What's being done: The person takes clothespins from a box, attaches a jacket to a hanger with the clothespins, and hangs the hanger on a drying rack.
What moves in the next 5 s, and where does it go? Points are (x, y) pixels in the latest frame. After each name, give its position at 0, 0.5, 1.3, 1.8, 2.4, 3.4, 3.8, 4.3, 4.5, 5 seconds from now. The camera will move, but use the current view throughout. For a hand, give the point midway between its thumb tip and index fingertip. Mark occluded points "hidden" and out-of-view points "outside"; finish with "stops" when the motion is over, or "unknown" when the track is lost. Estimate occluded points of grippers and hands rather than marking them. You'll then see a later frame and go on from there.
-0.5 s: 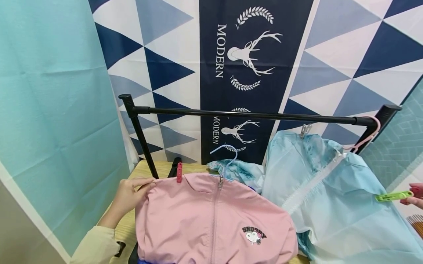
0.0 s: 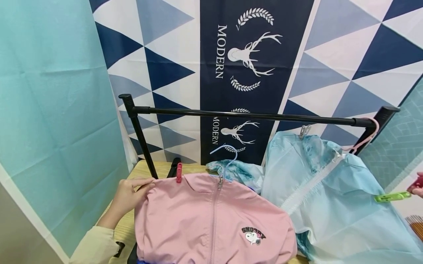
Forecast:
red clothespin: hidden (390, 174) (326, 177) (306, 177) (287, 180) (265, 189) (262, 192) (258, 194) stops

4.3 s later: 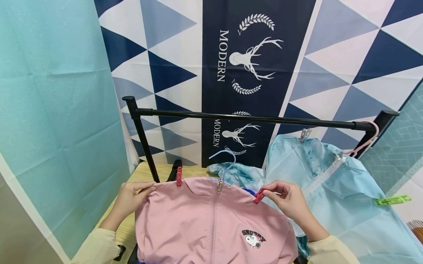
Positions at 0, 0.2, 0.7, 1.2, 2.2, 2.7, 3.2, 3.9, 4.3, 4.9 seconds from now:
red clothespin: (259, 196) (257, 198) (257, 195) (257, 195) (267, 180) (296, 157) (315, 145) (331, 139) (332, 138) (361, 134)
pink jacket on blue hanger: (214, 222) (214, 223) (214, 222) (214, 222) (218, 217) (230, 191) (240, 174) (253, 166) (254, 167) (272, 150)
left hand: (162, 188) (162, 188) (162, 189) (162, 187) (163, 177) (164, 187) (183, 205) (205, 213) unknown
right hand: (270, 191) (267, 194) (265, 195) (265, 204) (273, 188) (298, 167) (316, 155) (331, 149) (331, 147) (355, 143)

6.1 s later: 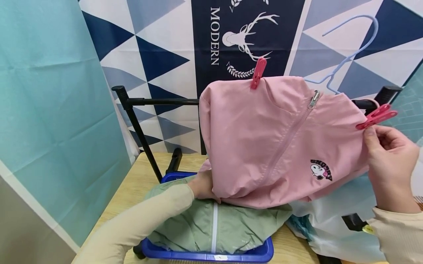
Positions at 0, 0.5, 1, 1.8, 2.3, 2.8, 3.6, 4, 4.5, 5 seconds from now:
red clothespin: (377, 117) (395, 121) outside outside outside (416, 173) (392, 177) (389, 180) stops
pink jacket on blue hanger: (281, 145) (293, 139) (320, 137) (330, 169) (335, 174) (327, 174) (321, 179) (322, 183) stops
green jacket on pink hanger: (215, 223) (215, 223) (215, 223) (215, 223) (215, 223) (215, 223) (215, 223) (215, 223) (215, 223) (216, 214)
left hand: (231, 191) (227, 183) unknown
right hand: (373, 128) (391, 129) outside outside outside (422, 182) (396, 181) (316, 173) (280, 187) (274, 193)

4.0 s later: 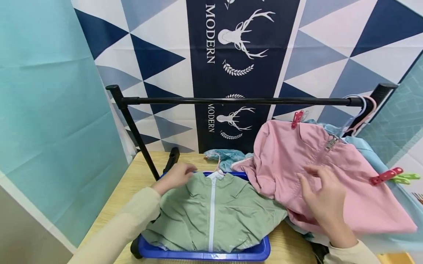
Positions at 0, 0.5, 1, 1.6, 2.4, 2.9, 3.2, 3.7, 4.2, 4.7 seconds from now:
left hand: (203, 171) (165, 184) (159, 190) (159, 190) (161, 182) (164, 183) (163, 183) (160, 187) (158, 184) (157, 180)
right hand: (312, 172) (276, 185) (270, 191) (279, 190) (280, 190) (277, 192) (274, 194) (272, 195) (273, 189) (278, 186)

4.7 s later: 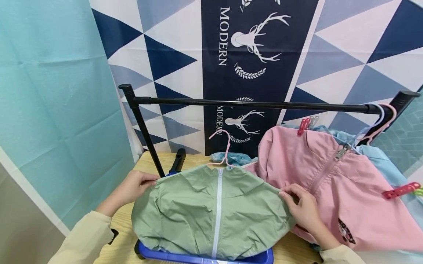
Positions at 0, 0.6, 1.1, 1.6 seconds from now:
left hand: (164, 181) (162, 181) (163, 188) (163, 190)
right hand: (287, 193) (290, 186) (291, 192) (315, 190)

